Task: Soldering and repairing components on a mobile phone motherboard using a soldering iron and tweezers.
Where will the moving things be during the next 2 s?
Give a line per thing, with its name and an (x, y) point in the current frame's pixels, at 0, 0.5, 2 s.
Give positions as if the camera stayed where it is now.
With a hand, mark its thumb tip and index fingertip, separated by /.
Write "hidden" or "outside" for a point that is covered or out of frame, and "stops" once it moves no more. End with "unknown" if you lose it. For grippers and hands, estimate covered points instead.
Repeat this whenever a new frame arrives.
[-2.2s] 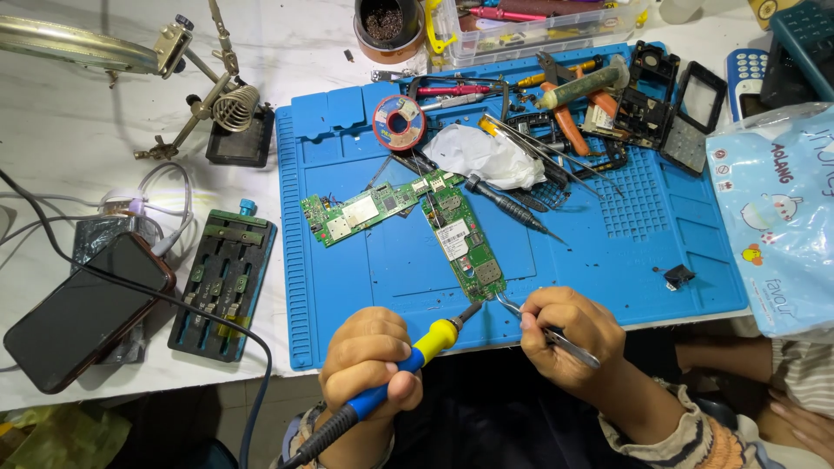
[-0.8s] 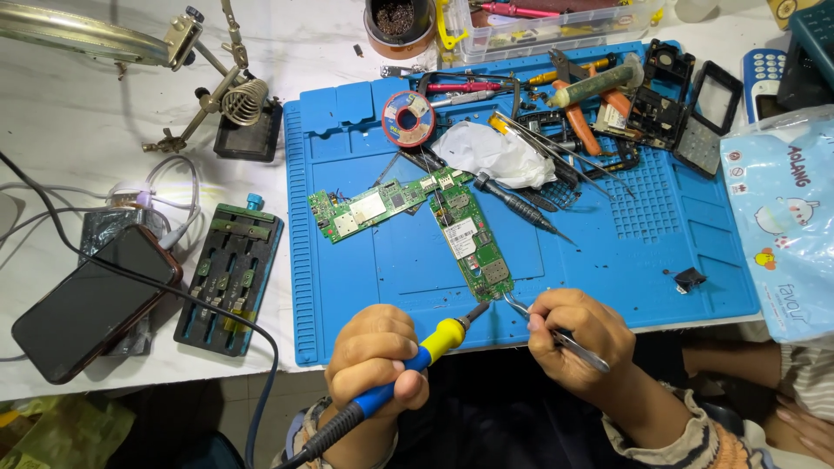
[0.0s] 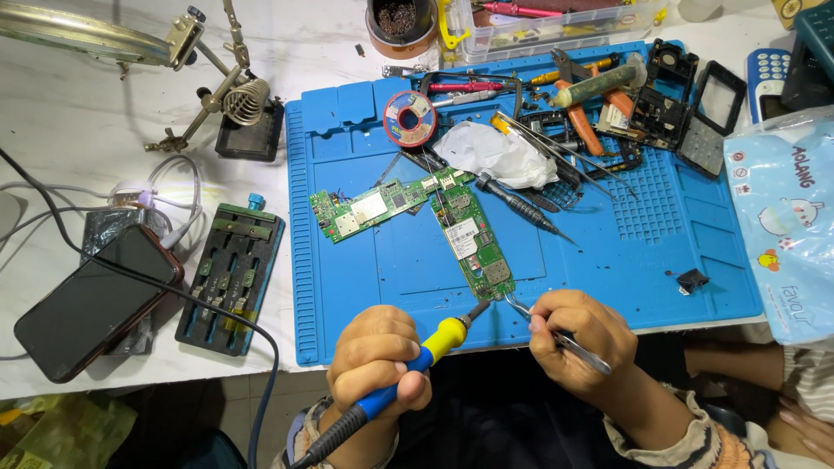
blue and yellow soldering iron: (416, 361) (416, 361) (383, 341)
metal tweezers: (560, 337) (560, 335) (573, 349)
left hand: (417, 379)/(400, 370) (419, 377)/(402, 368) (371, 384)/(365, 341)
right hand: (537, 316)/(554, 330) (535, 315)/(552, 329) (549, 337)/(562, 334)

